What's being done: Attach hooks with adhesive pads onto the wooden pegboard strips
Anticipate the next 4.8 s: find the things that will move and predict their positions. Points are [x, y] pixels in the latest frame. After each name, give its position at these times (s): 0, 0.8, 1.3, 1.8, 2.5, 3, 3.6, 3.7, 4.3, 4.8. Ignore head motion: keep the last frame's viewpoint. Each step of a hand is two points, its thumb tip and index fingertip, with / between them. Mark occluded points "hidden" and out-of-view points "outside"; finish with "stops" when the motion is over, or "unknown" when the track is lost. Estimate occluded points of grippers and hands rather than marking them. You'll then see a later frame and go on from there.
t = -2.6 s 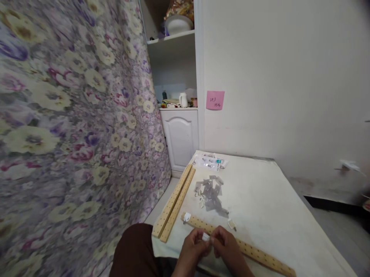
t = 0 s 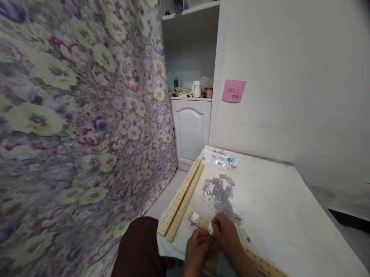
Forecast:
left hand: [212, 240]/[208, 235] [211, 236]/[208, 237] [212, 236]/[209, 236] [212, 236]/[210, 236] [213, 236]/[208, 236] [211, 238]/[209, 236] [211, 238]/[208, 235] [211, 238]/[207, 235] [213, 243]/[208, 234] [216, 255]/[215, 257]
right hand: [217, 225]/[214, 227] [215, 224]/[212, 224] [215, 226]/[212, 225] [215, 225]/[212, 227] [213, 227]/[211, 221] [223, 230]/[214, 223] [223, 244]/[210, 228] [225, 243]/[213, 225] [253, 238]/[252, 236] [255, 237]/[253, 239]

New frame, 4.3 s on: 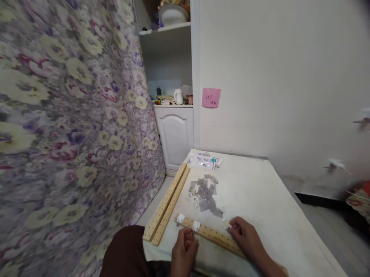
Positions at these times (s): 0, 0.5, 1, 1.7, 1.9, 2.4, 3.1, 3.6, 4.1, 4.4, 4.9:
white adhesive hook: [226, 225] [226, 224] [221, 236] [219, 244] [219, 244] [220, 247] [220, 243] [212, 237] [210, 234] stops
left hand: [196, 241]/[192, 233] [199, 250]/[198, 254] [214, 252]/[216, 237] [222, 248]/[220, 249] [221, 247]/[219, 249] [221, 249]/[220, 248] [220, 248]/[221, 252] [215, 245]/[212, 246] [212, 241]/[211, 246] [211, 241]/[210, 248] [213, 241]/[211, 249]
right hand: [232, 229]/[231, 228] [233, 228]/[232, 231] [229, 238]/[227, 238] [224, 245]/[223, 243] [225, 247]/[222, 246] [226, 243]/[224, 243] [224, 242]/[222, 240] [217, 233]/[214, 234] [215, 230]/[213, 232] stops

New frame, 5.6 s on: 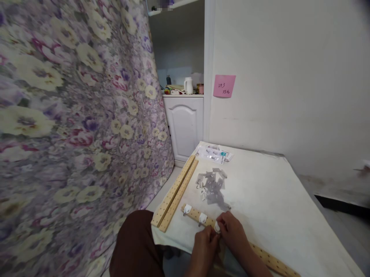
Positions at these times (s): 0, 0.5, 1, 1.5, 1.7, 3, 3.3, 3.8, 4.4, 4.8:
wooden pegboard strip: [211, 222] [211, 222] [211, 222] [211, 222] [211, 222] [211, 222] [211, 222] [211, 222] [232, 238] [230, 235]
left hand: [217, 236]/[217, 242] [218, 236]/[218, 243] [219, 236]/[218, 243] [219, 236]/[218, 243] [220, 238]/[218, 243] [218, 240]/[218, 243] [216, 244]/[218, 242] stops
right hand: [223, 223]/[219, 225] [223, 223]/[219, 225] [221, 224]/[220, 226] [222, 225]/[220, 225] [223, 227]/[220, 225] [223, 228]/[221, 235] [226, 229]/[221, 226] [219, 224]/[218, 224] [231, 244]/[227, 231] [232, 241]/[228, 233]

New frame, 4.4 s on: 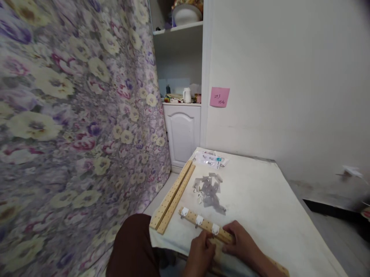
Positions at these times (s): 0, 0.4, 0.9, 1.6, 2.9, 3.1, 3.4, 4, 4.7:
wooden pegboard strip: [227, 238] [226, 235] [221, 228] [223, 225] stops
white adhesive hook: [199, 220] [197, 214] [196, 210] hidden [198, 209] stops
white adhesive hook: [215, 229] [212, 224] [210, 220] stops
white adhesive hook: [200, 199] [200, 199] [200, 199] [200, 194] [229, 233] [228, 235] [230, 240] [224, 233] [228, 238]
left hand: [212, 247]/[215, 241] [214, 246]/[214, 239] [204, 222]/[205, 227] [197, 199]/[201, 197] [233, 239]/[228, 233] [235, 241]/[228, 238] [232, 236]/[227, 238] [227, 234]/[222, 235] [233, 243]/[225, 240]
right hand: [227, 244]/[223, 232] [227, 241]/[224, 233] [223, 237]/[220, 227] [224, 236]/[220, 226] [233, 224]/[231, 224] [231, 227]/[228, 226] [229, 230]/[227, 229] [224, 237]/[227, 238] [228, 238]/[228, 238]

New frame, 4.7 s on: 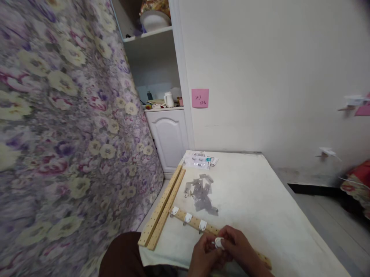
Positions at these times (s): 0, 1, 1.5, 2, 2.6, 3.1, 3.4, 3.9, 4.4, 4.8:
white adhesive hook: [219, 242] [219, 236] stops
left hand: [224, 247]/[217, 245] [220, 243]/[219, 244] [222, 238]/[220, 242] [221, 234]/[221, 241] [220, 235]/[218, 241] unknown
right hand: [220, 242]/[220, 242] [225, 234]/[219, 233] [224, 231]/[218, 232] [224, 231]/[219, 231] [226, 235]/[221, 233] [226, 234]/[221, 233] [226, 236]/[222, 233] [226, 237]/[222, 234] [230, 229]/[225, 223] [257, 207]/[253, 204]

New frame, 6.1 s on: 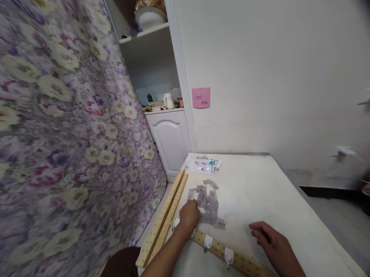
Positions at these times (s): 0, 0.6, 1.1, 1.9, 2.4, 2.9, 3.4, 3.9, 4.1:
white adhesive hook: hidden [196, 196] [195, 206] [239, 242] [243, 252] [244, 256] [244, 260] stops
left hand: [195, 211]/[198, 208] [195, 207]/[197, 204] [194, 210]/[194, 212] [239, 245]/[234, 243] [241, 251]/[239, 250] [243, 252]/[236, 248] [243, 253]/[240, 254] [243, 257]/[246, 256] [248, 259]/[245, 260]
right hand: [254, 231]/[250, 229] [253, 234]/[249, 232] [253, 235]/[248, 233] [247, 237]/[241, 235] [243, 247]/[238, 239] [245, 247]/[242, 239] [245, 252]/[240, 243] [247, 261]/[242, 256] [248, 261]/[244, 256]

